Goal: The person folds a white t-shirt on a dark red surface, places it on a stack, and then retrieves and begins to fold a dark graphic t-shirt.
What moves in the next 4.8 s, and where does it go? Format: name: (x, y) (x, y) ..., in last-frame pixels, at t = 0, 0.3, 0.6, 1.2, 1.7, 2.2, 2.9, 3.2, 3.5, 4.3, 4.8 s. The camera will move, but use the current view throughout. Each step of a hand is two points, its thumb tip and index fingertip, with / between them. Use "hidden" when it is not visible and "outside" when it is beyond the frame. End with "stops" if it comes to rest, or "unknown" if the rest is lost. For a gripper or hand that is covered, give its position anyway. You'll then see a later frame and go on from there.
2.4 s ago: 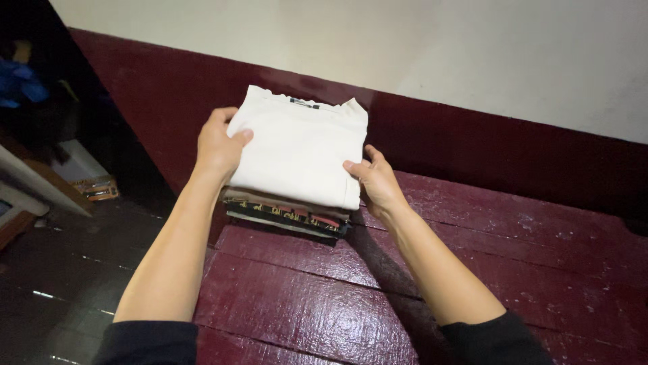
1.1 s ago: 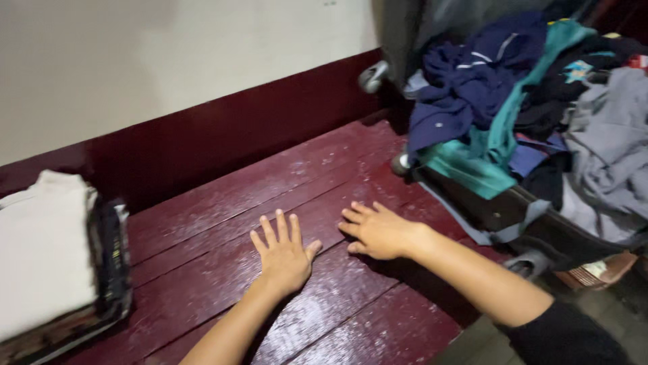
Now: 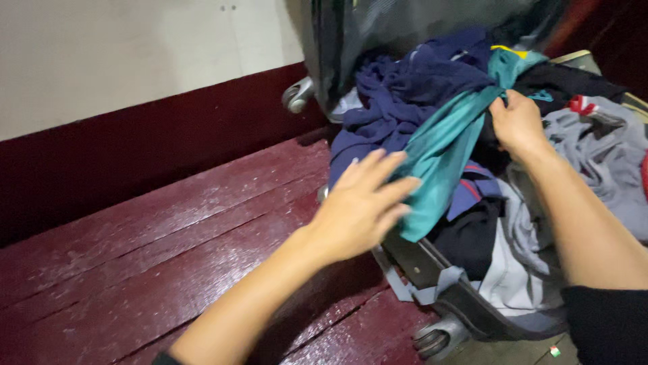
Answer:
dark graphic t-shirt with turquoise print: (547, 91) (547, 91) (547, 91) (574, 103) (467, 151) (532, 142) (478, 176) (310, 239) (193, 349) outside (118, 355)
teal jersey: (451, 142) (444, 94) (432, 84) (465, 98) (465, 98) (464, 104) (444, 119) (439, 125) (449, 148) (368, 183) (368, 183)
left hand: (401, 215)/(410, 184) (402, 147)/(409, 113) (389, 106)/(386, 100) (426, 189)/(439, 138) (336, 162)/(344, 158) (472, 165)/(475, 130) (336, 233)/(362, 212) (118, 316)/(155, 272) outside outside (56, 306)/(45, 263)
right hand: (491, 97)/(489, 107) (547, 88)/(535, 80) (488, 152)/(480, 119) (413, 188)/(404, 178) (494, 106)/(480, 102) (476, 119)/(485, 96) (507, 105)/(510, 108) (507, 118)/(510, 119) (527, 124)/(540, 108) (44, 274)/outside (180, 228)/(193, 217)

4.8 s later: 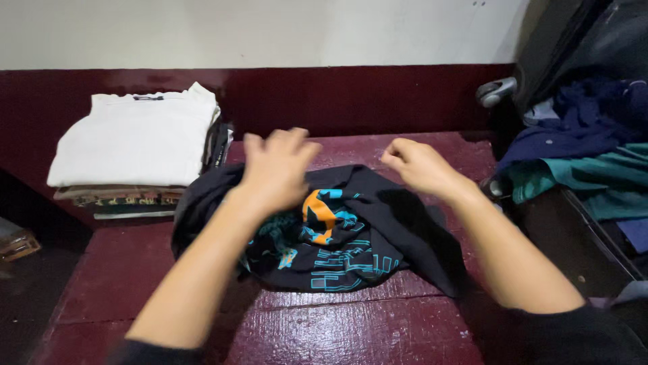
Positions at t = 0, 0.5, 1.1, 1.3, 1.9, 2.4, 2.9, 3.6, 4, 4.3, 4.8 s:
dark graphic t-shirt with turquoise print: (324, 231) (315, 205) (351, 235) (354, 247) (349, 243) (358, 232) (336, 244) (344, 227) (348, 229) (355, 235) (364, 234)
left hand: (302, 180)/(310, 149) (282, 136)/(282, 129) (208, 251)/(234, 250) (209, 257)/(230, 255) (188, 239)/(195, 224) (239, 306)/(248, 293) (408, 341)/(431, 336) (252, 147)/(240, 125) (252, 228)/(254, 220) (200, 246)/(194, 238) (276, 229)/(267, 225)
right hand: (386, 163)/(390, 161) (417, 197)/(416, 177) (435, 357)/(414, 344) (434, 257)/(428, 242) (435, 266)/(427, 249) (374, 208)/(390, 185) (340, 216)/(315, 213) (430, 124)/(448, 93) (402, 218)/(404, 189) (464, 214)/(464, 201) (453, 236)/(460, 212)

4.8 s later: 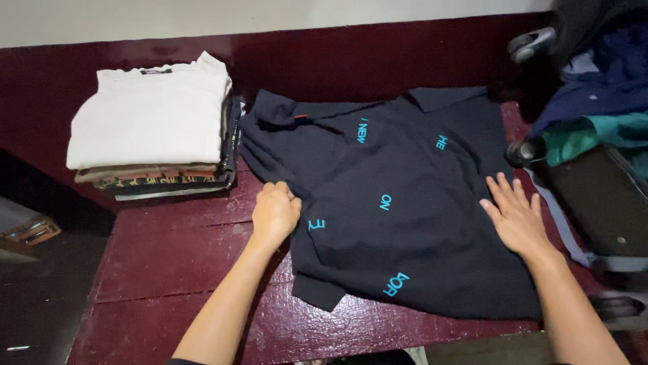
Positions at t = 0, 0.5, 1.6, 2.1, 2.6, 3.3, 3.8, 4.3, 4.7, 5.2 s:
dark graphic t-shirt with turquoise print: (387, 203) (377, 200) (385, 177) (370, 177) (382, 206) (376, 206) (372, 204) (373, 205) (373, 210) (368, 205)
left hand: (296, 200)/(288, 196) (212, 214)/(216, 217) (297, 229)/(302, 213) (238, 189)/(250, 196) (321, 342)/(332, 336) (333, 200)/(330, 173) (290, 229)/(289, 213) (243, 216)/(224, 204) (207, 220)/(195, 212) (201, 230)/(188, 217)
right hand: (483, 203)/(491, 178) (493, 199)/(503, 176) (488, 241)/(462, 191) (495, 223)/(482, 210) (534, 255)/(517, 258) (448, 199)/(460, 171) (472, 180)/(490, 161) (509, 210)/(500, 205) (536, 199)/(539, 183) (507, 149)/(521, 141)

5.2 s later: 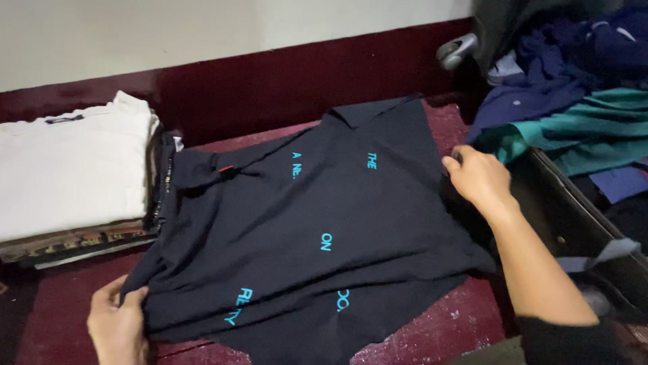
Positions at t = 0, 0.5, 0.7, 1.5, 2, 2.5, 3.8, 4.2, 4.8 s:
dark graphic t-shirt with turquoise print: (319, 235) (312, 226) (310, 225) (325, 238) (326, 240) (314, 203) (312, 210) (325, 219) (321, 232)
left hand: (144, 288)/(127, 276) (150, 279)/(145, 278) (133, 280)/(147, 284) (125, 295)/(130, 297) (172, 274)/(164, 270) (254, 174)/(236, 153) (162, 302)/(166, 288) (172, 363)/(176, 336) (153, 278)/(130, 269)
right hand: (447, 158)/(459, 148) (407, 130)/(427, 95) (388, 221)/(387, 181) (441, 251)/(452, 236) (395, 186)/(403, 161) (378, 134)/(389, 114) (412, 315)/(382, 320) (444, 339)/(416, 338) (421, 272)/(410, 238)

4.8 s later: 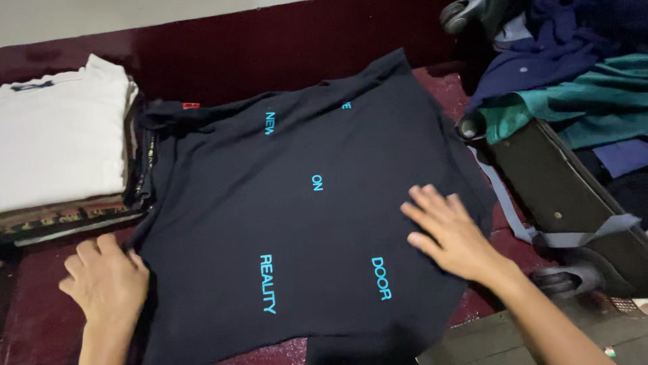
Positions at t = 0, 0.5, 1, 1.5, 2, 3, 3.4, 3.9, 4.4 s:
dark graphic t-shirt with turquoise print: (309, 208) (308, 211) (308, 211) (310, 210) (307, 167) (308, 177) (309, 191) (316, 195) (316, 195)
left hand: (135, 256)/(110, 248) (170, 258)/(152, 233) (173, 343)/(184, 309) (149, 315)/(153, 310) (170, 207)/(162, 181) (193, 274)/(201, 239) (162, 326)/(168, 298) (152, 309)/(132, 273) (187, 277)/(190, 257)
right hand: (411, 247)/(401, 213) (446, 218)/(467, 184) (435, 342)/(399, 287) (444, 321)/(409, 312) (457, 166)/(467, 176) (411, 245)/(390, 219) (445, 244)/(405, 232) (388, 287)/(365, 254) (413, 234)/(389, 218)

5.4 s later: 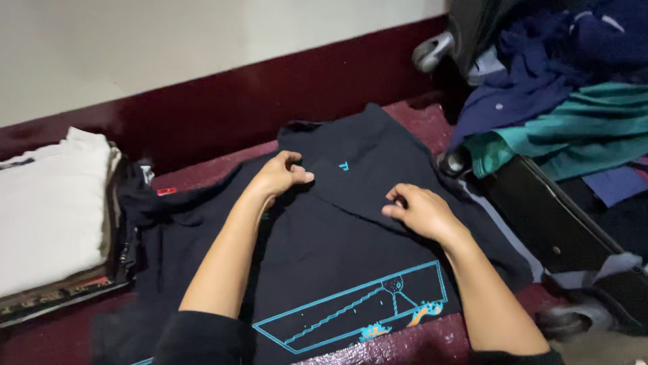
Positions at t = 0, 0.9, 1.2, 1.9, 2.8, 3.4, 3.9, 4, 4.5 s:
dark graphic t-shirt with turquoise print: (324, 238) (306, 238) (308, 236) (303, 258) (303, 258) (312, 265) (332, 229) stops
left hand: (311, 177)/(301, 156) (342, 285)/(340, 275) (341, 280)/(340, 271) (233, 305)/(220, 263) outside (317, 248)/(314, 236) (363, 145)/(399, 126) (366, 144)/(384, 134) (322, 93)/(320, 89)
right hand: (386, 216)/(392, 200) (428, 192)/(433, 186) (404, 218)/(422, 220) (361, 299)/(350, 250) (385, 343)/(389, 341) (435, 193)/(446, 183) (446, 181)/(438, 174) (445, 180)/(442, 172) (445, 182)/(453, 184)

